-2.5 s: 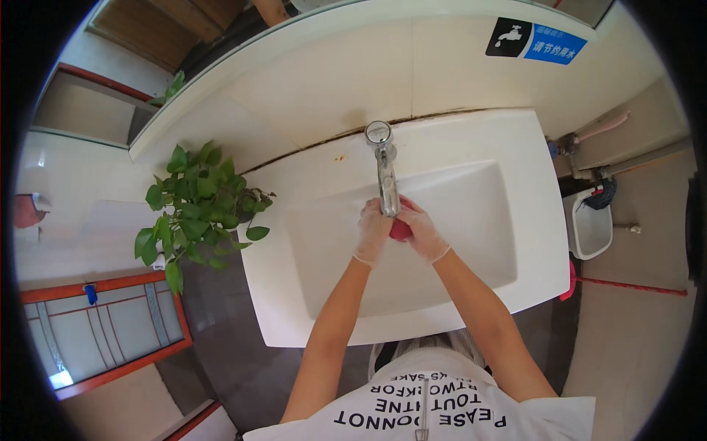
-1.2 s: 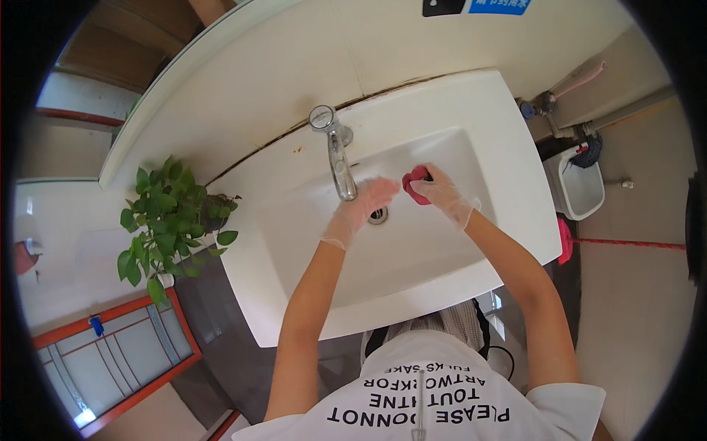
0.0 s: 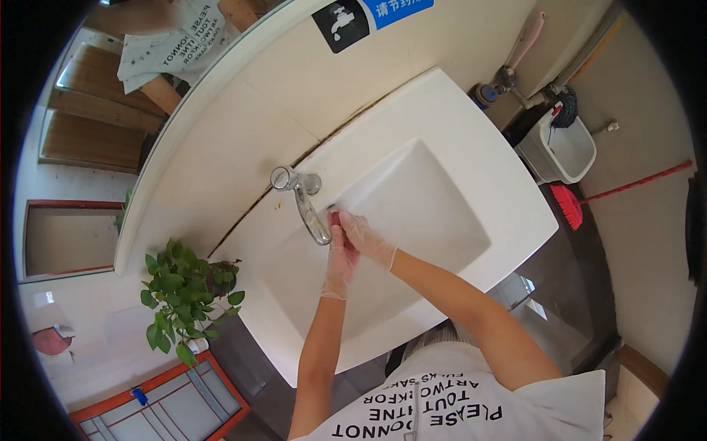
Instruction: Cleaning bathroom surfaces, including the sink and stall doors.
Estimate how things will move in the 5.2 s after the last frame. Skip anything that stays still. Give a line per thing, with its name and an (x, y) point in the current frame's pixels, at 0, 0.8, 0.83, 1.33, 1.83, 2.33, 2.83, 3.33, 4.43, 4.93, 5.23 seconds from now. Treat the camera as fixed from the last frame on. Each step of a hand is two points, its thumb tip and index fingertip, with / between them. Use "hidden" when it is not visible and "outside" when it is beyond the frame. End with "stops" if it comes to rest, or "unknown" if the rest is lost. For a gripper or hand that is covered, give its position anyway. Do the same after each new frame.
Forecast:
pink and gray cleaning cloth: (337, 224) (339, 237) (339, 237) (330, 256) (337, 245) (361, 225) (399, 180) (401, 195) (412, 274) (324, 280) (333, 291)
left hand: (328, 229)/(335, 212) (328, 229)/(327, 224) (324, 232)/(322, 225) (314, 252)/(315, 250) (322, 240)/(321, 231) (355, 215)/(354, 203) (403, 179)/(392, 170) (400, 182)/(390, 180) (405, 278)/(416, 273) (322, 283)/(324, 278) (332, 295)/(330, 286)
right hand: (337, 223)/(335, 211) (339, 229)/(339, 226) (336, 231)/(336, 228) (327, 233)/(328, 232) (337, 228)/(332, 223) (379, 208)/(377, 205) (456, 216)/(452, 210) (476, 200)/(473, 194) (469, 193)/(466, 186) (471, 193)/(467, 184) (474, 194)/(472, 186)

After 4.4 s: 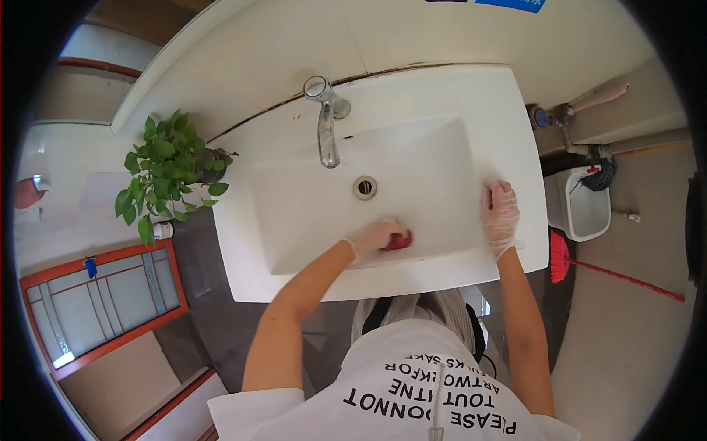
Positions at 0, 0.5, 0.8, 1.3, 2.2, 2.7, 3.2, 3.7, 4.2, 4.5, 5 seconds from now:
pink and gray cleaning cloth: (397, 239) (312, 207) (315, 221) (361, 172) (364, 162) (381, 244) (413, 156) (343, 171) (413, 217) (452, 240) (345, 249)
left hand: (388, 240)/(401, 240) (308, 208)/(313, 204) (312, 224)/(315, 215) (356, 167)/(358, 155) (365, 171)/(381, 161) (374, 241)/(382, 235) (415, 165)/(421, 148) (339, 185)/(351, 171) (412, 214)/(419, 202) (439, 238)/(457, 232) (343, 246)/(349, 248)

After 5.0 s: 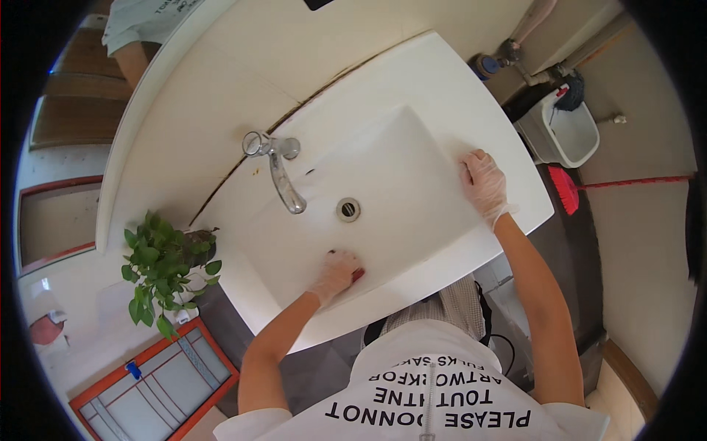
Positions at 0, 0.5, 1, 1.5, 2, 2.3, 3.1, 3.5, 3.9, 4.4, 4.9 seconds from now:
pink and gray cleaning cloth: (353, 272) (345, 199) (324, 198) (317, 216) (332, 191) (334, 196) (331, 198) (324, 201) (354, 193) (353, 204) (363, 217)
left hand: (351, 270)/(357, 270) (338, 197)/(340, 185) (293, 190)/(298, 187) (282, 213)/(294, 212) (322, 182)/(332, 180) (310, 192)/(316, 184) (336, 232)/(331, 219) (268, 133)/(254, 144) (270, 137)/(255, 138) (264, 187)/(268, 179) (356, 212)/(364, 209)
right hand: (465, 168)/(463, 161) (466, 167)/(465, 162) (464, 165)/(462, 158) (317, 189)/(310, 201) (316, 168)/(322, 170) (315, 195)/(320, 191) (322, 206)/(316, 197) (318, 198)/(312, 192) (356, 188)/(349, 180) (359, 189)/(346, 188) (360, 212)/(343, 218)

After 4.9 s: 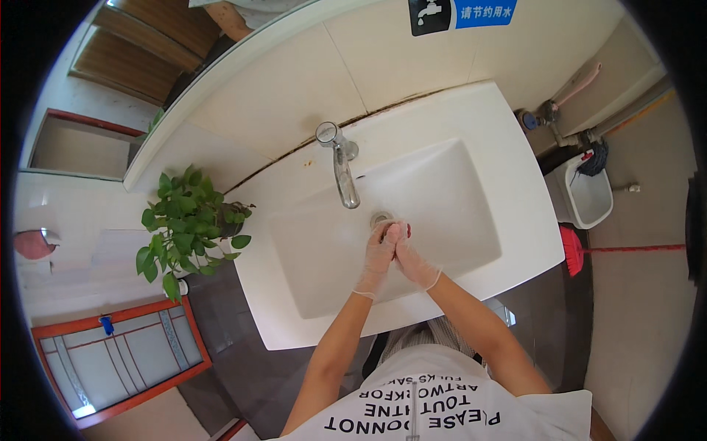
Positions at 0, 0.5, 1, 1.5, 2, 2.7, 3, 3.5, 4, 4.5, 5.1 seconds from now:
pink and gray cleaning cloth: (398, 232) (388, 234) (404, 266) (399, 247) (392, 243) (384, 238) (375, 226) (333, 267) (334, 423) outside outside
left hand: (393, 225)/(398, 225) (373, 218)/(388, 218) (395, 262)/(405, 240) (391, 233)/(394, 216) (394, 226)/(386, 218) (386, 246)/(380, 230) (363, 233)/(358, 221) (311, 279)/(300, 270) (323, 440)/(320, 427) outside outside
right hand: (398, 226)/(378, 229) (383, 250)/(394, 220) (392, 268)/(389, 262) (396, 252)/(398, 251) (391, 226)/(389, 220) (383, 241)/(381, 230) (386, 228)/(373, 213) (341, 254)/(330, 244) (322, 421)/(313, 423) outside outside

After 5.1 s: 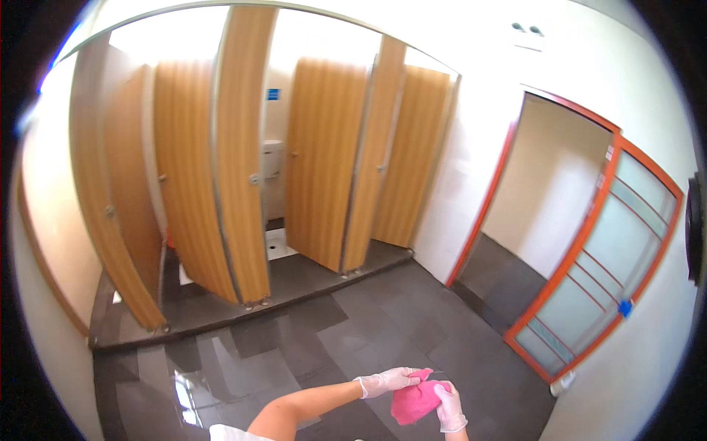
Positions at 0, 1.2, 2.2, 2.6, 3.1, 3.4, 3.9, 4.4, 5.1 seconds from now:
pink and gray cleaning cloth: (418, 399) (287, 262) (228, 174) (236, 94) (240, 185) (227, 150) (209, 175) (202, 191) (237, 204)
left hand: (421, 381)/(428, 373) (299, 263)/(297, 258) (244, 173)/(238, 171) (253, 89)/(246, 83) (252, 189)/(251, 189) (235, 148)/(231, 147) (209, 169)/(205, 164) (205, 183)/(193, 180) (246, 210)/(245, 200)
right hand: (431, 389)/(432, 382) (351, 268)/(350, 265) (388, 231)/(391, 231) (377, 230)/(380, 228) (349, 223)/(352, 222) (357, 227)/(360, 228) (342, 222)/(345, 224) (350, 225)/(353, 226) (350, 227)/(352, 227)

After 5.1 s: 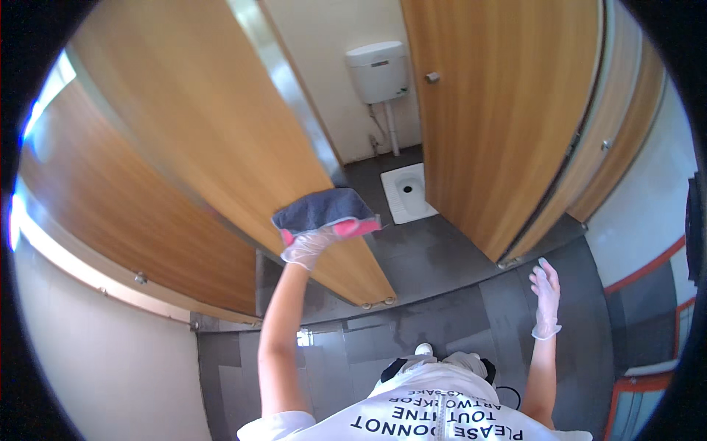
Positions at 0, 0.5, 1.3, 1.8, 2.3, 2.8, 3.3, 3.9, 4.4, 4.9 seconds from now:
pink and gray cleaning cloth: (326, 216) (279, 99) (437, 167) (575, 79) (583, 56) (585, 132) (606, 139) (580, 183) (589, 121) (565, 199)
left hand: (345, 224)/(341, 204) (305, 84)/(296, 70) (433, 188)/(436, 181) (584, 84)/(585, 68) (593, 62)/(595, 41) (590, 130)/(590, 122) (611, 143)/(614, 135) (586, 188)/(591, 182) (593, 124)/(589, 116) (570, 197)/(568, 193)
right hand: (540, 271)/(541, 261) (543, 286)/(546, 278) (558, 303)/(562, 297) (627, 301)/(628, 298) (620, 277)/(620, 274) (634, 306)/(633, 306) (649, 254)/(647, 256) (642, 221)/(638, 221) (646, 203)/(642, 202) (653, 214)/(650, 214)

